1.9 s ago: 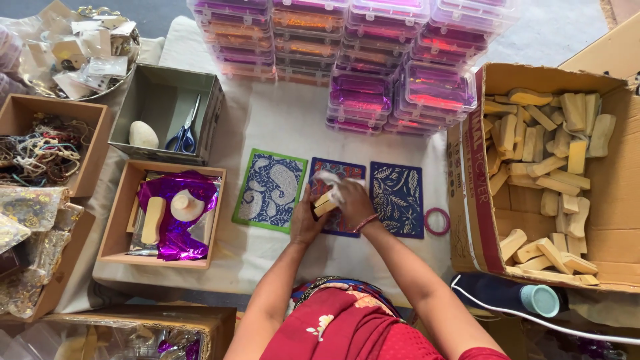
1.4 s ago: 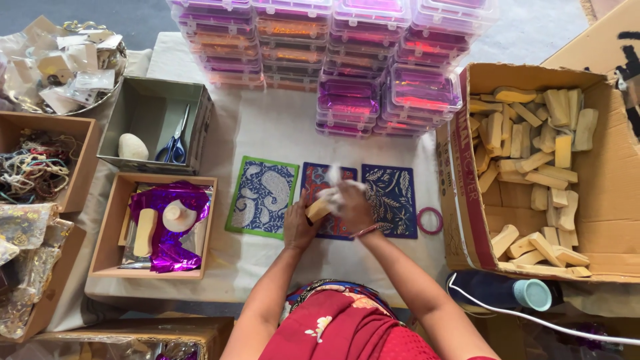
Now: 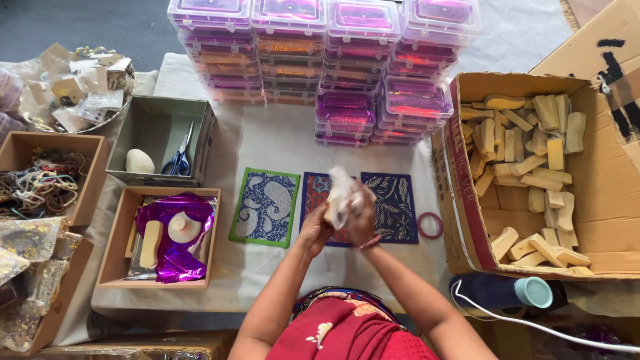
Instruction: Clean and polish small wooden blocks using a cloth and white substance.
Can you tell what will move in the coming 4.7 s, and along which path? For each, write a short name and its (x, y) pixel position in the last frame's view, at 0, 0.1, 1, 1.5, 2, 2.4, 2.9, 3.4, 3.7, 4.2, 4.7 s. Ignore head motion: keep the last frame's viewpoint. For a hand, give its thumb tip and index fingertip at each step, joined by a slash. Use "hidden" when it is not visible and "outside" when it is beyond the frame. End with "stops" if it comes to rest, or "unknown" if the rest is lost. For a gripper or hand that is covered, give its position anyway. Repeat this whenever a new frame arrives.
white cloth: (343, 196) (337, 197) (359, 203) (347, 192) (349, 189) (331, 220) (348, 193) (346, 180) (333, 214) (365, 182) (339, 192)
small wooden block: (331, 213) (332, 212) (339, 207) (339, 221) (336, 222) (326, 199) (345, 226) (347, 217) (307, 191) (339, 201) (339, 206)
left hand: (325, 202)/(334, 202) (329, 207)/(339, 208) (329, 203)/(330, 202) (335, 203)/(342, 198) (339, 197)/(347, 194) (323, 189)/(323, 177) (350, 204)/(351, 197) (342, 195)/(344, 182) (300, 184)/(293, 173) (333, 197)/(338, 187) (329, 208)/(338, 199)
right hand: (349, 198)/(356, 182) (327, 206)/(336, 192) (346, 199)/(344, 198) (351, 179)/(349, 173) (349, 185)/(346, 174) (332, 219)/(336, 201) (358, 180)/(356, 188) (351, 173)/(341, 169) (328, 212)/(322, 202) (368, 186)/(374, 174) (319, 218)/(316, 202)

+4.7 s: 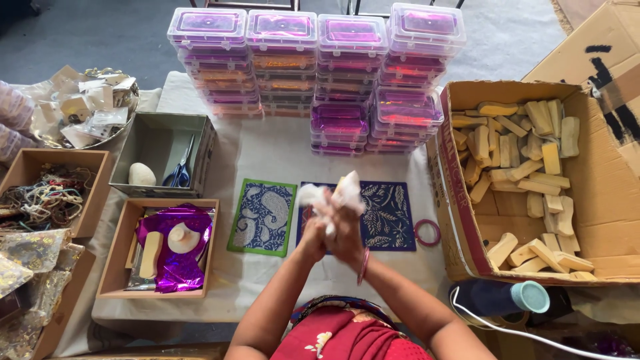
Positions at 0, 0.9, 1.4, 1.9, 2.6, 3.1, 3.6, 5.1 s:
white cloth: (335, 197) (350, 194) (356, 188) (343, 199) (339, 192) (355, 188) (363, 185) (342, 186)
small wooden block: (336, 212) (336, 220) (335, 227) (343, 219) (334, 222) (339, 215) (349, 214) (342, 225)
left hand: (328, 214)/(337, 206) (329, 206)/(337, 192) (331, 210)/(341, 200) (337, 207)/(347, 205) (331, 204)/(338, 190) (331, 208)/(332, 193) (341, 214)/(346, 205) (337, 208)/(347, 206)
right hand: (316, 223)/(313, 208) (367, 192)/(361, 183) (339, 203)/(346, 189) (347, 189)/(343, 192) (337, 201)/(337, 185) (355, 186)/(352, 183) (356, 191)/(361, 179) (340, 189)/(344, 177)

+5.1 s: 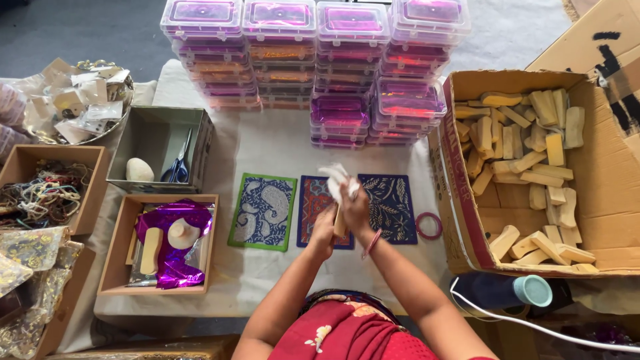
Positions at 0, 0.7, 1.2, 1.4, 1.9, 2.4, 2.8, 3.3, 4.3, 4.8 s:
white cloth: (339, 182) (317, 200) (343, 203) (324, 202) (343, 174) (346, 183) (348, 182) (343, 188) (336, 177) (348, 170)
small wooden block: (340, 221) hidden hidden hidden (329, 207) (327, 209) (333, 211) (324, 203) (332, 214) (334, 213)
left hand: (334, 204)/(344, 202) (315, 205)/(319, 196) (319, 210)/(311, 198) (318, 200)/(315, 189) (317, 199)/(327, 194) (321, 199)/(330, 198) (327, 202)/(330, 195) (320, 195)/(327, 194) (323, 196)/(335, 192) (334, 205)/(336, 191)
right hand: (337, 185)/(342, 173) (318, 209)/(320, 194) (333, 219)/(336, 200) (326, 216)/(328, 203) (337, 185)/(340, 178) (355, 187)/(347, 176) (357, 177)/(356, 170) (346, 184)/(346, 175) (340, 172)/(341, 163) (353, 172)/(353, 161)

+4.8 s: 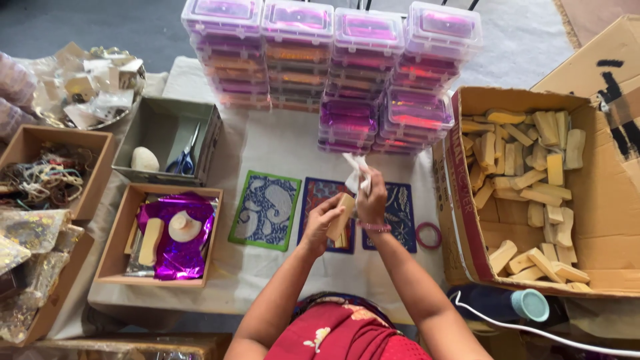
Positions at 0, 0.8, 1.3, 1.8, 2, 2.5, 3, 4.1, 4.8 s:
white cloth: (358, 175) (339, 195) (342, 197) (343, 218) (335, 218) (335, 220) (348, 210) (343, 233) (345, 227)
small wooden block: (340, 217) hidden hidden hidden (327, 200) (312, 192) (326, 205) (332, 218) (335, 215)
left hand: (341, 208)/(343, 195) (337, 207)/(346, 208) (338, 210)/(349, 211) (324, 209)/(317, 197) (318, 202)/(332, 202) (315, 198)/(315, 188) (327, 203)/(324, 197) (337, 220)/(332, 204) (327, 210)/(339, 205)
right hand: (363, 177)/(363, 166) (338, 195)/(339, 191) (341, 196)/(342, 190) (336, 253)/(335, 215) (326, 232)/(326, 204) (330, 221)/(328, 213) (346, 199)/(342, 190) (337, 212)/(335, 208) (344, 206)/(344, 196)

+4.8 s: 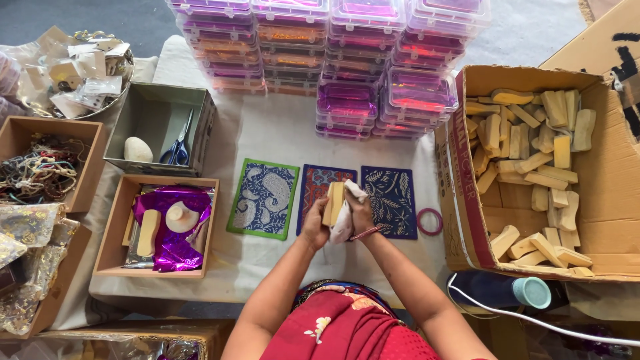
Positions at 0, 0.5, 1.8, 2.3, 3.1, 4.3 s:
white cloth: (345, 215) (346, 202) (336, 190) (331, 193) (323, 197) (332, 190)
small wooden block: (334, 203) (333, 203) (338, 223) (338, 222) (317, 216) (323, 213)
left hand: (326, 198)/(339, 192) (336, 200)/(331, 183) (334, 201)/(341, 192) (336, 204)/(345, 197) (324, 225)/(305, 191) (329, 225)/(298, 192)
right hand: (344, 194)/(343, 184) (343, 192)/(343, 177) (335, 198)/(337, 180) (333, 195)/(336, 184) (323, 207)/(324, 199) (335, 198)/(338, 189)

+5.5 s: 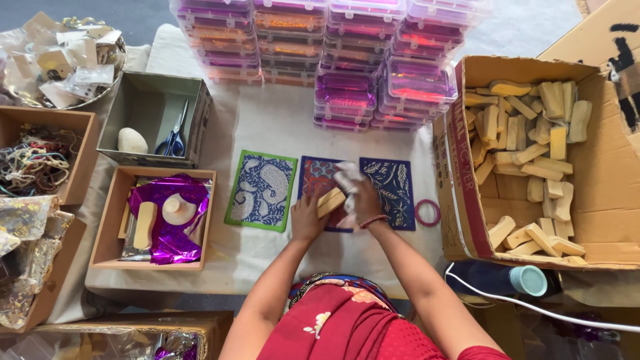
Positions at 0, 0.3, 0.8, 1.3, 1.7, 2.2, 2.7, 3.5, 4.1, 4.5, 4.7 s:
white cloth: (348, 185) (358, 193) (336, 176) (341, 178) (340, 166) (336, 209) (341, 184) (343, 210) (338, 182) (341, 185) (360, 167)
small wooden block: (331, 202) (337, 197) (330, 202) (333, 203) (338, 199) (313, 175) (319, 177) (329, 179) (339, 186) (347, 192) (349, 194)
left hand: (328, 217)/(319, 185) (338, 205)/(332, 189) (327, 188)/(339, 187) (331, 188)/(343, 191) (335, 186)/(347, 186) (306, 173)/(307, 159) (327, 191)/(344, 180) (324, 180)/(304, 164) (326, 187)/(339, 181) (327, 188)/(343, 184) (339, 193)/(352, 190)
right hand: (353, 195)/(343, 181) (359, 191)/(363, 182) (338, 191)/(339, 181) (339, 176)/(340, 171) (342, 168)/(345, 158) (325, 214)/(329, 197) (323, 204)/(325, 188) (335, 201)/(337, 184) (332, 202)/(329, 184) (334, 196)/(335, 183) (369, 160)/(365, 157)

